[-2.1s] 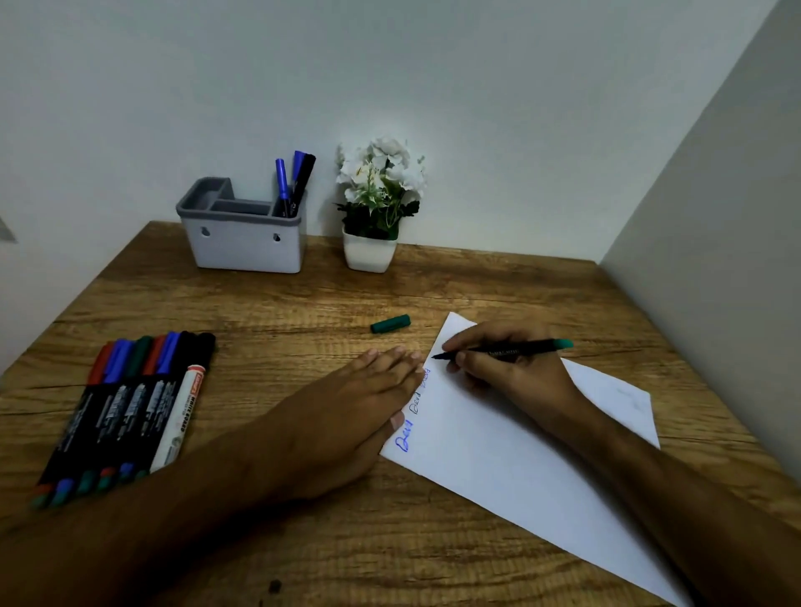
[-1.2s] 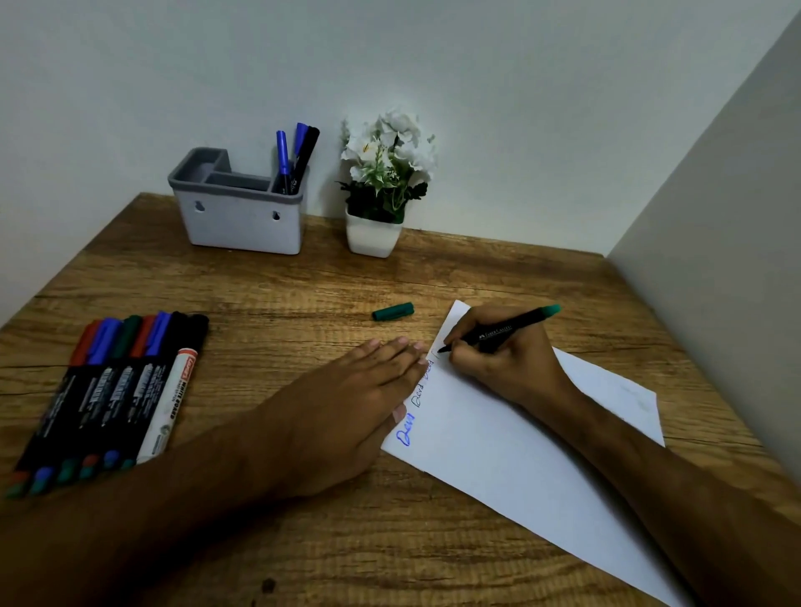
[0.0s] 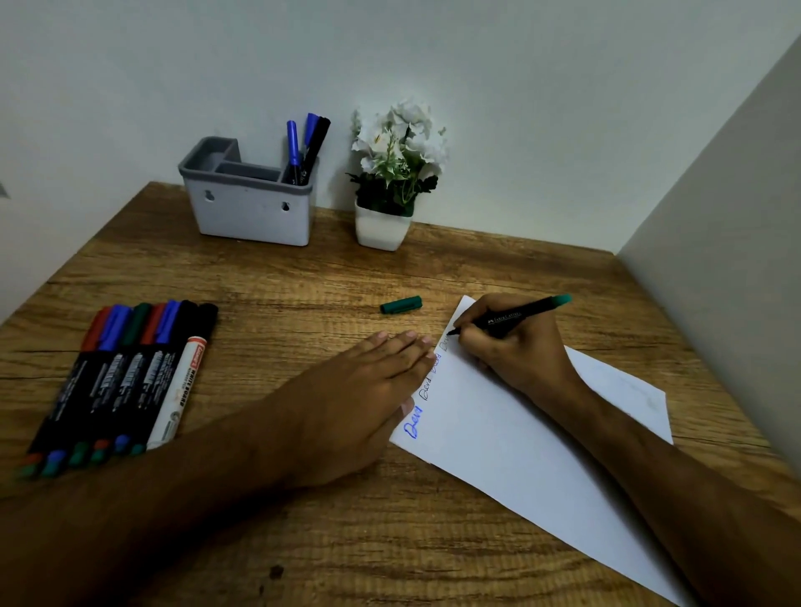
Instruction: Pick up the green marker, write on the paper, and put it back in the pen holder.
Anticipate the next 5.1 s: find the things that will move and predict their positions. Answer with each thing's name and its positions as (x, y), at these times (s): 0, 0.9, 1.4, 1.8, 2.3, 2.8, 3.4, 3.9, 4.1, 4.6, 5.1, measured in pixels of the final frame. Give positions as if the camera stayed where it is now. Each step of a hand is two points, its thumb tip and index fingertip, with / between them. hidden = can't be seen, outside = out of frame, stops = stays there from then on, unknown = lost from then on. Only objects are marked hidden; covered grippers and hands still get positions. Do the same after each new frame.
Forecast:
green marker: (511, 315) (503, 294) (512, 283) (501, 299) (467, 298) (432, 288) (322, 207) (303, 111) (299, 160) stops
green marker cap: (402, 304) (402, 304) (419, 297) (410, 284) (420, 288) (387, 277) (301, 150) (306, 57) (297, 129) (297, 138) (297, 138)
left hand: (416, 397)/(442, 343) (427, 386)/(448, 338) (425, 298)/(421, 292) (404, 272)/(408, 269) (411, 286)/(414, 287) (369, 268)/(376, 264) (308, 176)/(293, 153) (298, 105)/(289, 83) (294, 125)/(280, 110) (284, 238)/(283, 221) (241, 312)/(247, 296)
right hand: (468, 331)/(460, 331) (467, 306)/(454, 308) (472, 290)/(463, 286) (459, 294)/(458, 288) (432, 296)/(455, 288) (421, 273)/(420, 291) (324, 228)/(322, 202) (304, 115)/(295, 117) (312, 143)/(305, 146) (311, 219)/(305, 205) (337, 280)/(332, 268)

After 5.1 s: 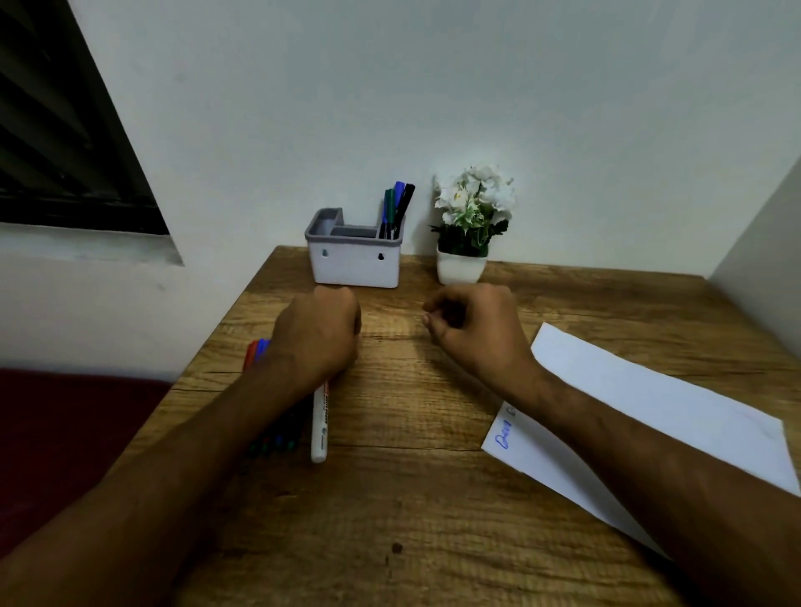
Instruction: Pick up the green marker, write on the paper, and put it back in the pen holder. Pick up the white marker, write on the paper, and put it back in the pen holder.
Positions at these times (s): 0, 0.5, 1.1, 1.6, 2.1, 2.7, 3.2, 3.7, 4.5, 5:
white marker: (320, 407) (327, 407) (415, 363) (477, 326) (503, 314) (542, 337) (573, 315) (606, 314) (577, 329) (577, 328)
wide black marker cap: hidden hidden (414, 315) (457, 285) (475, 277) (465, 306) (466, 313) (466, 321) stops
left hand: (353, 342)/(356, 329) (379, 339)/(380, 327) (420, 292)/(420, 289) (454, 267)/(462, 275) (465, 275)/(483, 270) (485, 317)/(475, 300) (487, 346)/(510, 325) (518, 397)/(534, 353) stops
right hand: (428, 313)/(424, 304) (437, 323)/(431, 313) (415, 336)/(416, 345) (467, 310)/(455, 327) (493, 309)/(480, 317) (528, 316)/(518, 334) (566, 321)/(548, 278) (560, 328)/(556, 331) (540, 347)/(534, 346) (542, 350)/(537, 350)

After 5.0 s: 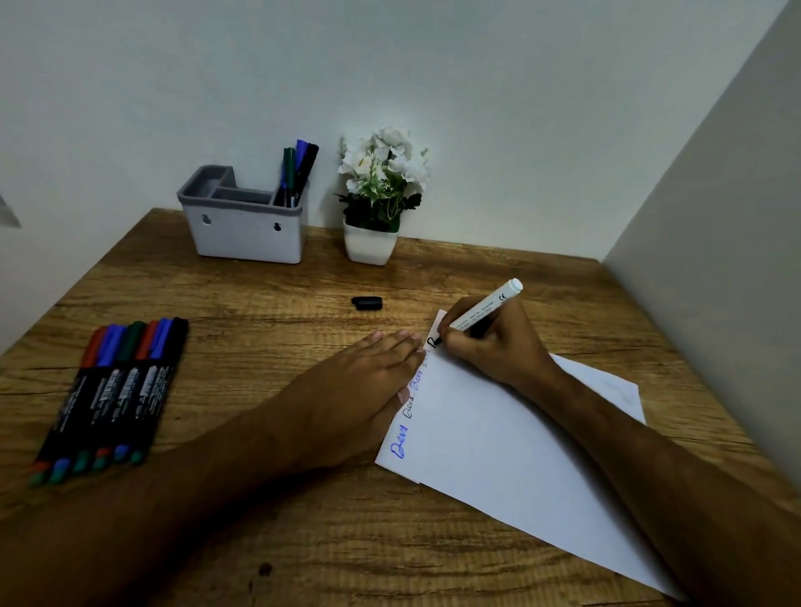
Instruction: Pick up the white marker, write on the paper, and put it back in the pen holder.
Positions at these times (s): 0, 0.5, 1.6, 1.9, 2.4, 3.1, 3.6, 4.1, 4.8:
white marker: (481, 310) (481, 306) (484, 301) (493, 295) (493, 275) (474, 292) (447, 303) (450, 285) (313, 223)
wide black marker cap: (367, 303) (367, 303) (367, 303) (367, 303) (367, 303) (381, 285) (398, 290) (395, 281) (298, 172)
left hand: (414, 383)/(433, 339) (413, 380)/(432, 336) (412, 380)/(432, 334) (415, 379)/(434, 335) (401, 338)/(415, 333) (380, 270)/(378, 268) (397, 279)/(392, 284) (389, 274)/(386, 277) (309, 204)/(293, 183)
right hand: (448, 333)/(442, 333) (449, 326)/(442, 328) (448, 322)/(444, 326) (457, 305)/(454, 317) (451, 284)/(449, 292) (446, 284)/(441, 276) (424, 290)/(422, 283) (426, 267)/(441, 292) (315, 241)/(316, 222)

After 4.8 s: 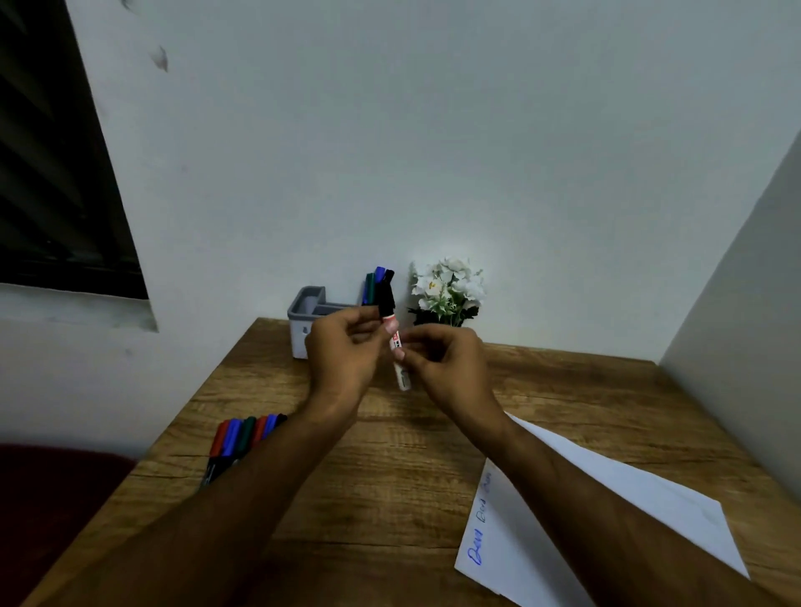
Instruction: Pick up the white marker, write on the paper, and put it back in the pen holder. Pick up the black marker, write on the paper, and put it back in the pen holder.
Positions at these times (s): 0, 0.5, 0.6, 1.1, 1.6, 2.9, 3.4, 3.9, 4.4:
white marker: (393, 335) (377, 279) (378, 284) (367, 309) stops
wide black marker cap: (386, 298) (382, 248) (382, 256) (367, 288) stops
black marker with green end: (271, 476) (271, 476) (271, 476) (271, 476) (271, 476) (422, 422) (484, 436) (532, 430) (595, 401)
slim black marker cap: hidden hidden hidden hidden hidden (404, 377) (404, 349) (423, 380) (444, 415)
white sheet of paper: (607, 494) (607, 494) (607, 494) (607, 494) (607, 494) (607, 494) (607, 494) (607, 494) (618, 568)
left hand: (395, 324)/(382, 307) (376, 273)/(373, 251) (373, 281)/(369, 262) (365, 308)/(359, 296) (311, 416)/(307, 392) (396, 371)/(404, 370) (397, 337)/(414, 335) (463, 410)/(453, 397) (483, 496)/(498, 448)
right hand: (396, 351)/(397, 336) (382, 282)/(377, 286) (380, 290)/(378, 297) (379, 316)/(374, 316) (356, 397)/(351, 394) (410, 398)/(408, 416) (463, 408)/(453, 425) (517, 400)/(511, 406) (549, 399)/(542, 384)

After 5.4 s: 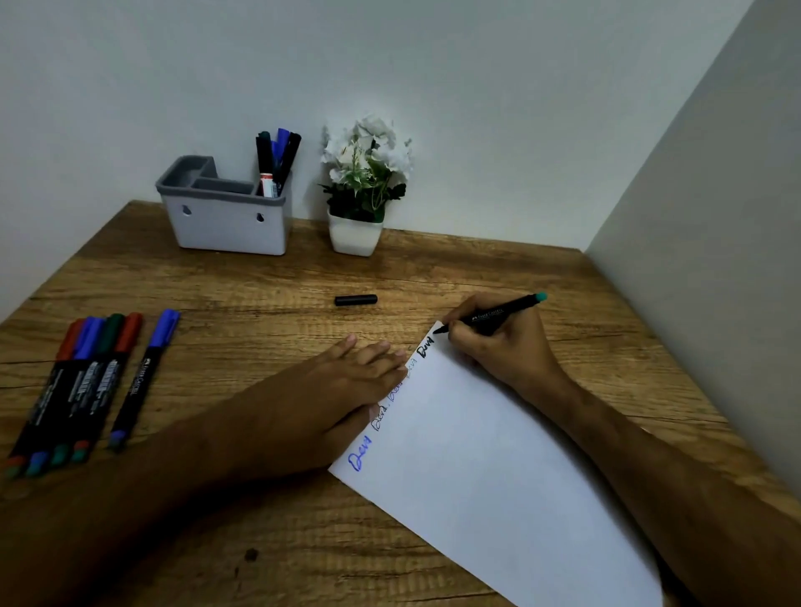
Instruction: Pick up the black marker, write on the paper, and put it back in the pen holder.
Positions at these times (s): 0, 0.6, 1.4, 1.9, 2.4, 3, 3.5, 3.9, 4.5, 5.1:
black marker with green end: (493, 313) (494, 316) (497, 308) (499, 309) (494, 298) (476, 292) (457, 312) (443, 306) (272, 226) (160, 94)
slim black marker cap: (355, 300) (355, 300) (355, 300) (355, 300) (355, 300) (367, 295) (378, 294) (392, 299) (236, 181) (149, 27)
left hand: (381, 404)/(416, 362) (385, 398)/(417, 357) (383, 403)/(416, 361) (383, 401)/(415, 359) (384, 394)/(415, 354) (369, 298)/(365, 295) (370, 289)/(377, 290) (389, 297)/(393, 298) (253, 197)/(231, 177) (178, 99)/(151, 72)
right hand: (455, 326)/(446, 327) (456, 328)/(449, 330) (459, 320)/(455, 325) (460, 322)/(457, 327) (457, 309)/(447, 312) (434, 298)/(430, 293) (423, 299)/(412, 294) (405, 294)/(429, 308) (302, 262)/(297, 236) (211, 164)/(197, 135)

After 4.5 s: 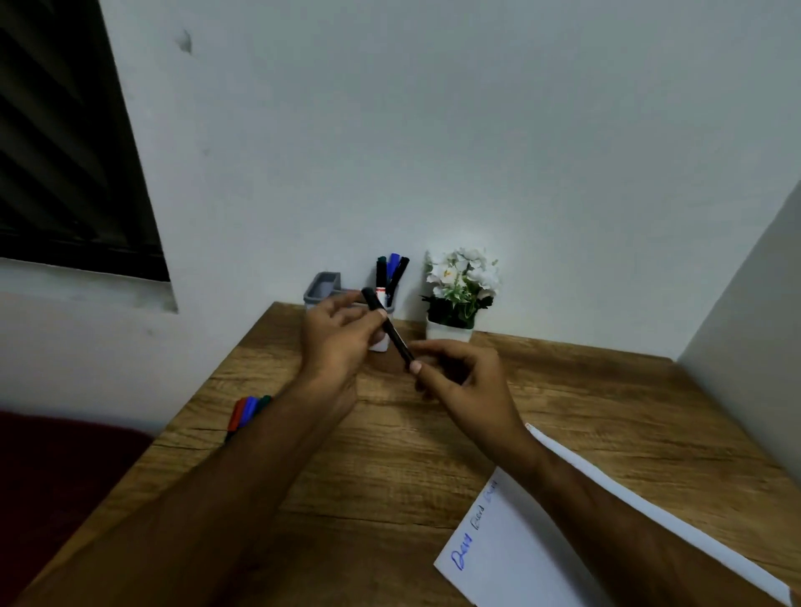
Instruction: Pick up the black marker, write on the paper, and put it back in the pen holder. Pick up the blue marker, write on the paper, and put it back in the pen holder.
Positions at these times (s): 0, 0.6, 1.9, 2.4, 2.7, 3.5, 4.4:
black marker with green end: (394, 335) (327, 241) (333, 276) stops
slim black marker cap: (373, 302) (328, 202) (341, 254) stops
blue marker: (287, 451) (287, 451) (287, 451) (331, 429) (409, 391) (512, 414) (557, 406)
blue marker cap: (300, 412) (300, 412) (300, 412) (341, 389) (398, 353) (459, 390) (454, 396)
left hand: (383, 314)/(367, 297) (336, 243)/(321, 226) (331, 398)/(317, 377) (347, 369)/(353, 362) (395, 333)/(393, 337) (472, 400)/(465, 383) (484, 488)/(499, 452)
right hand: (414, 365)/(411, 343) (349, 285)/(342, 264) (362, 349)/(358, 336) (366, 364)/(365, 369) (394, 370)/(388, 386) (488, 390)/(486, 406) (540, 424)/(529, 408)

